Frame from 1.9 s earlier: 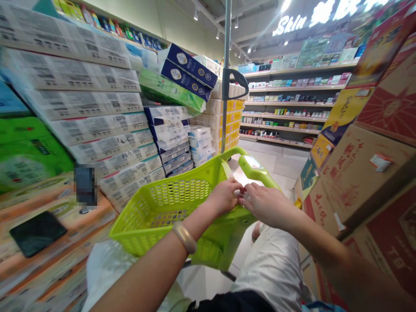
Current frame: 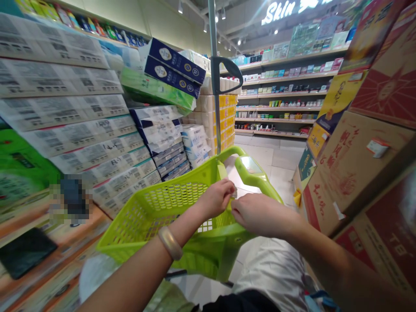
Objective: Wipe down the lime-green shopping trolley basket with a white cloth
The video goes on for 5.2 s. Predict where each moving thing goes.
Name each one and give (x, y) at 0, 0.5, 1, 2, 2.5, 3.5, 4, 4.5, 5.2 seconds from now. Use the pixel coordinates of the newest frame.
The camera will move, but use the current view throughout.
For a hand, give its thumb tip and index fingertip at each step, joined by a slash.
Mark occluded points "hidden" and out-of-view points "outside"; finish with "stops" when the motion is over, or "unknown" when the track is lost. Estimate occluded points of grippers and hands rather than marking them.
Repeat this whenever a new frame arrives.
lime-green shopping trolley: (193, 210) (194, 208) (195, 208) (196, 205) (194, 206) (198, 212) (198, 215) stops
white cloth: (234, 192) (233, 198) hidden hidden (234, 201) (229, 175) (228, 175) (229, 175) (230, 186)
left hand: (229, 195)/(235, 195) (221, 202)/(239, 199) (220, 211)/(242, 208) (215, 224)/(248, 226) (222, 204)/(240, 201) (221, 185)/(234, 180) (221, 182)/(234, 177) (222, 183)/(235, 178) (220, 190)/(237, 185)
right hand: (235, 211)/(240, 218) (235, 220)/(239, 228) (237, 217)/(241, 223) (240, 217)/(245, 225) (241, 220)/(249, 229) (238, 213)/(239, 218) (239, 222)/(237, 226) stops

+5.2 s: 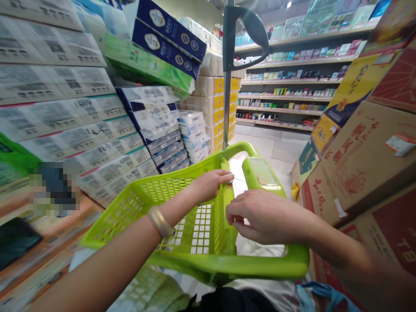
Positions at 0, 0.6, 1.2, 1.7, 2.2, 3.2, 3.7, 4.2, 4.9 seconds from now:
lime-green shopping trolley: (194, 215) (195, 218) (194, 214) (193, 217) (192, 217) (189, 210) (188, 206) (183, 210) (188, 209)
white cloth: (229, 180) (231, 185) (229, 167) (233, 183) (233, 190) (232, 212) (233, 211) (233, 231) (239, 257)
left hand: (218, 185)/(236, 180) (217, 189)/(237, 185) (219, 173)/(235, 170) (220, 191)/(238, 190) unknown
right hand: (238, 223)/(236, 228) (237, 220)/(236, 226) (235, 212)/(233, 218) (238, 208)/(233, 213) (238, 200)/(233, 205) unknown

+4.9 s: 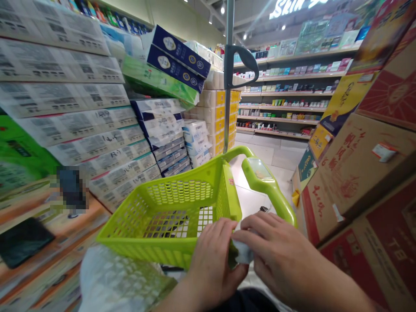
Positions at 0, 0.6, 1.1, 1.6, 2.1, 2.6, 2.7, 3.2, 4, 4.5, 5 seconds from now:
lime-green shopping trolley: (195, 208) (201, 207) (205, 202) (208, 204) (219, 197) (223, 191) (223, 191) (225, 187) (223, 188) stops
white cloth: (242, 249) (242, 236) (279, 230) (294, 223) (274, 220) (258, 210) (245, 220) (237, 208) (237, 208) (225, 224) (240, 204)
left hand: (247, 261)/(242, 232) (248, 241)/(241, 235) (240, 236)/(236, 236) (245, 241)/(243, 240) (220, 216)/(221, 230) (228, 248)/(227, 217) (237, 250)/(236, 224) (226, 240)/(223, 225) (226, 244)/(222, 221) (223, 245)/(219, 218) (223, 245)/(220, 222)
right hand: (252, 250)/(235, 240) (248, 235)/(240, 232) (281, 226)/(271, 228) (297, 221)/(289, 226) (282, 221)/(269, 220) (262, 218)/(249, 209) (254, 222)/(239, 213) (248, 210)/(234, 201) (245, 207)/(233, 201) (235, 225)/(219, 216) (252, 203)/(238, 197)

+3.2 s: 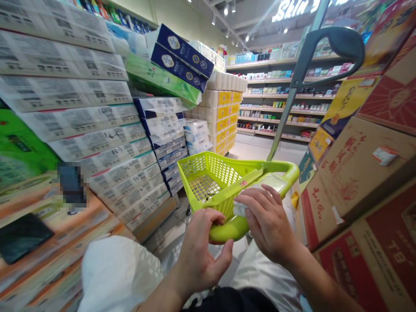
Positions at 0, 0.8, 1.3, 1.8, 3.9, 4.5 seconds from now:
lime-green shopping trolley: (228, 186) (226, 188) (226, 186) (224, 187) (204, 169) (211, 175)
white cloth: (240, 208) (239, 207) (228, 223) (242, 204) hidden (232, 171)
left hand: (228, 239)/(225, 224) (228, 243)/(225, 220) (225, 244)/(222, 217) (225, 244)/(223, 221) (225, 209)/(222, 173) (220, 211)/(214, 186)
right hand: (251, 210)/(237, 201) (248, 206)/(236, 201) (237, 224)/(222, 215) (255, 202)/(241, 197) (218, 175)/(216, 181) (232, 169)/(229, 173)

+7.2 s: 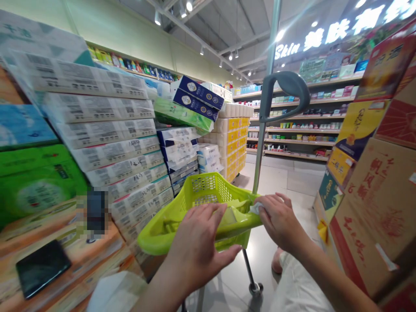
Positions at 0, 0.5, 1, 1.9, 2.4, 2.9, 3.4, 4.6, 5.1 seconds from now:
lime-green shopping trolley: (211, 199) (208, 198) (206, 197) (205, 199) (210, 203) (209, 199) (208, 198) (207, 219) (203, 228)
white cloth: (257, 208) (256, 206) (249, 209) (242, 213) (243, 218) (238, 215) (242, 214) (220, 184) (205, 165)
left hand: (235, 248)/(228, 210) (240, 232)/(232, 202) (228, 230)/(224, 202) (218, 235)/(219, 205) (208, 241)/(213, 208) (221, 239)/(226, 206) (228, 226)/(224, 198) (196, 221)/(200, 192) (200, 201)/(193, 162)
right hand: (261, 208)/(254, 207) (259, 207)/(253, 206) (251, 207)/(246, 208) (244, 211)/(239, 213) (246, 218)/(240, 220) (249, 221)/(242, 216) (243, 213)/(240, 209) (224, 182)/(214, 176) (209, 168)/(205, 160)

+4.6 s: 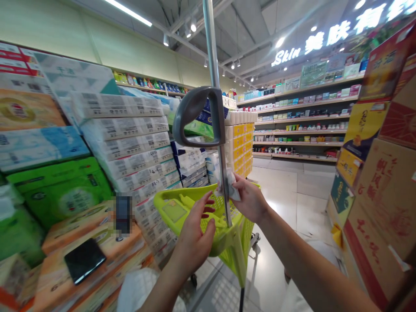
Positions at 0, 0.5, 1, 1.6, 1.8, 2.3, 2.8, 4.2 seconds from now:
lime-green shopping trolley: (220, 215) (218, 220) (223, 220) (221, 223) (219, 227) (206, 231) (195, 241) (216, 218)
white cloth: (229, 185) (217, 170) (222, 211) (219, 221) (215, 204) (211, 152) (151, 137) (218, 217)
left hand: (211, 217)/(212, 193) (214, 199)/(207, 168) (212, 224)/(213, 194) (215, 231)/(214, 201) (210, 221)/(208, 187) (195, 188)/(185, 147) (184, 174)/(170, 144) (218, 223)/(218, 208)
right hand: (233, 184)/(224, 179) (221, 173)/(216, 166) (219, 216)/(216, 201) (216, 227)/(210, 213) (212, 207)/(206, 195) (207, 158)/(213, 139) (162, 171)/(127, 156) (218, 225)/(214, 213)

